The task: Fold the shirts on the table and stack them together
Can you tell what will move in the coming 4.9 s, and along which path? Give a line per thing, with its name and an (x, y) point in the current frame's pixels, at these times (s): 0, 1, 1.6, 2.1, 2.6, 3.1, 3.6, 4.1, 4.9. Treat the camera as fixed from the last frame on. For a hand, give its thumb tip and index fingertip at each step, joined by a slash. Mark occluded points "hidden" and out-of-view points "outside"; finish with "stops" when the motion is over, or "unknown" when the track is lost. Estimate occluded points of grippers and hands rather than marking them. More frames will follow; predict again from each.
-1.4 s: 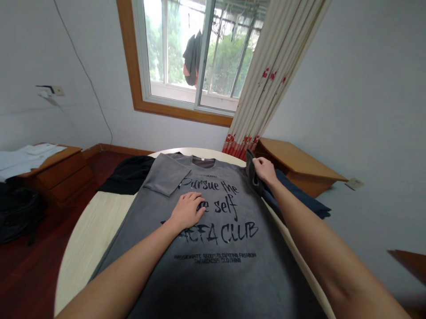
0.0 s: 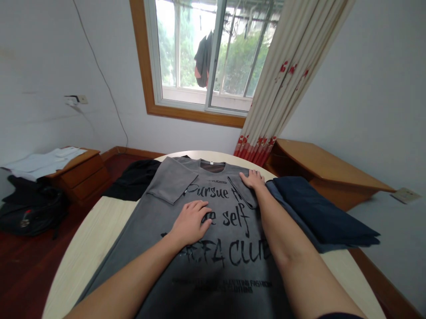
gray printed T-shirt: (212, 235) (211, 252) (204, 252) (205, 257) (218, 276) (220, 278) (223, 256) (231, 266) (223, 247)
left hand: (210, 220)/(212, 212) (195, 244)/(198, 236) (156, 249)/(156, 234) (121, 265)/(113, 266) outside/(164, 313) (200, 287)/(193, 274) (172, 178)/(164, 177) (205, 177)/(199, 178) (196, 164)/(192, 159)
right hand: (241, 172)/(251, 169) (255, 224)/(262, 213) (241, 245)/(246, 229) (242, 246)/(243, 234) (242, 247)/(244, 233) (222, 262)/(219, 247) outside/(172, 314) outside (209, 311)/(202, 300)

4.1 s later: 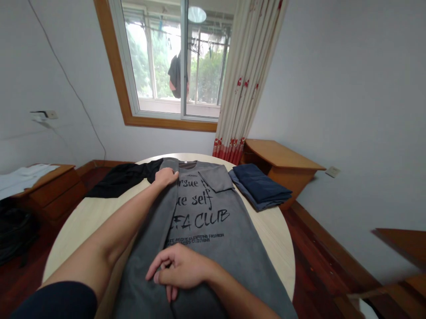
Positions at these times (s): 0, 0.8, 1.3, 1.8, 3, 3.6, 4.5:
gray printed T-shirt: (196, 229) (194, 221) (190, 219) (189, 211) (187, 235) (184, 232) (190, 224)
left hand: (177, 172)/(174, 174) (171, 163)/(168, 160) (167, 155)/(163, 154) unknown
right hand: (153, 282)/(144, 284) (174, 249)/(171, 248) (182, 245)/(178, 245) (184, 238)/(180, 235) (146, 294)/(152, 281) (163, 248)/(165, 231) (178, 239)/(182, 222)

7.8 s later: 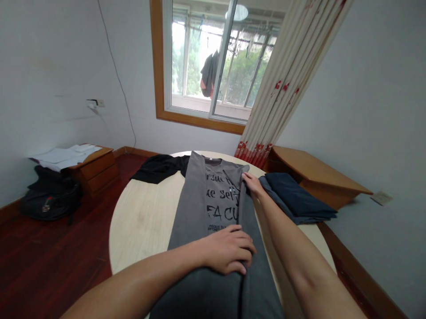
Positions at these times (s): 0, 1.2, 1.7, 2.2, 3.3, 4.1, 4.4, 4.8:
gray printed T-shirt: (216, 222) (213, 218) (213, 216) (213, 214) (212, 211) (218, 222) stops
right hand: (242, 174)/(241, 172) (218, 171)/(222, 166) unknown

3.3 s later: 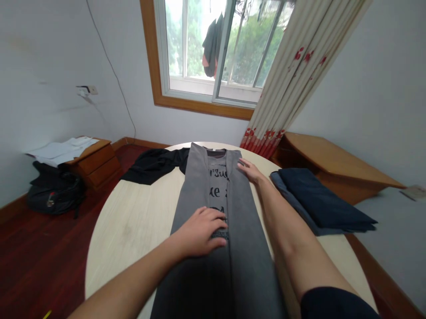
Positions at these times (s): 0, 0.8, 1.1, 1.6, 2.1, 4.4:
gray printed T-shirt: (214, 217) (220, 237) (218, 230) (220, 237) (234, 223) (226, 197)
black shirt: (152, 165) (152, 165) (152, 165) (152, 165) (152, 165) (159, 138)
left hand: (227, 244)/(228, 229) (195, 277)/(213, 236) (171, 227)/(185, 224) (175, 257)/(194, 256) (198, 198)/(195, 200) (157, 123)/(152, 121)
right hand: (235, 166)/(237, 161) (263, 272)/(249, 244) (266, 233)/(253, 222) (268, 263)/(254, 256) (283, 210)/(276, 218) (262, 217)/(262, 208)

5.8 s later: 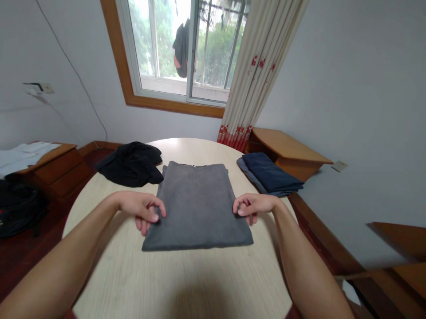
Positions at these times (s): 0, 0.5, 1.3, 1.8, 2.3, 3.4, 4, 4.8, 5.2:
gray printed T-shirt: (197, 203) (197, 202) (195, 203) (196, 200) (196, 204) (196, 202) (200, 190) stops
left hand: (159, 223)/(163, 218) (173, 167)/(173, 165) (167, 167)/(164, 160) (169, 156)/(169, 153) (186, 175)/(186, 170) (168, 182)/(164, 173) (193, 190)/(195, 182) (164, 189)/(172, 183) (162, 203)/(176, 189)
right hand: (239, 216)/(236, 213) (224, 170)/(222, 171) (227, 176)/(223, 168) (230, 174)/(223, 165) (211, 178)/(211, 170) (225, 177)/(226, 169) (219, 170)/(218, 164) (237, 191)/(233, 181) (234, 204)/(227, 192)

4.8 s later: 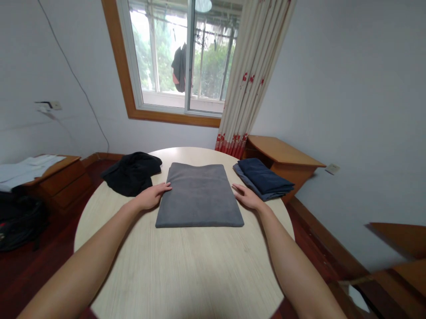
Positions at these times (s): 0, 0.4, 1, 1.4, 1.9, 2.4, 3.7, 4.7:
gray printed T-shirt: (199, 193) (199, 192) (202, 189) (198, 187) (200, 187) (198, 204) (198, 200) (198, 199)
left hand: (166, 194)/(173, 188) (164, 206)/(177, 194) (171, 189)/(173, 190) (173, 192)/(170, 178) (171, 195)/(167, 186) (170, 206)/(160, 208) (172, 186)/(170, 179) (199, 205)/(196, 193)
right hand: (234, 194)/(230, 185) (231, 205)/(224, 195) (235, 186)/(230, 186) (227, 188)/(229, 183) (232, 193)/(235, 188) (232, 201)/(232, 195) (226, 187)/(224, 179) (204, 197)/(203, 186)

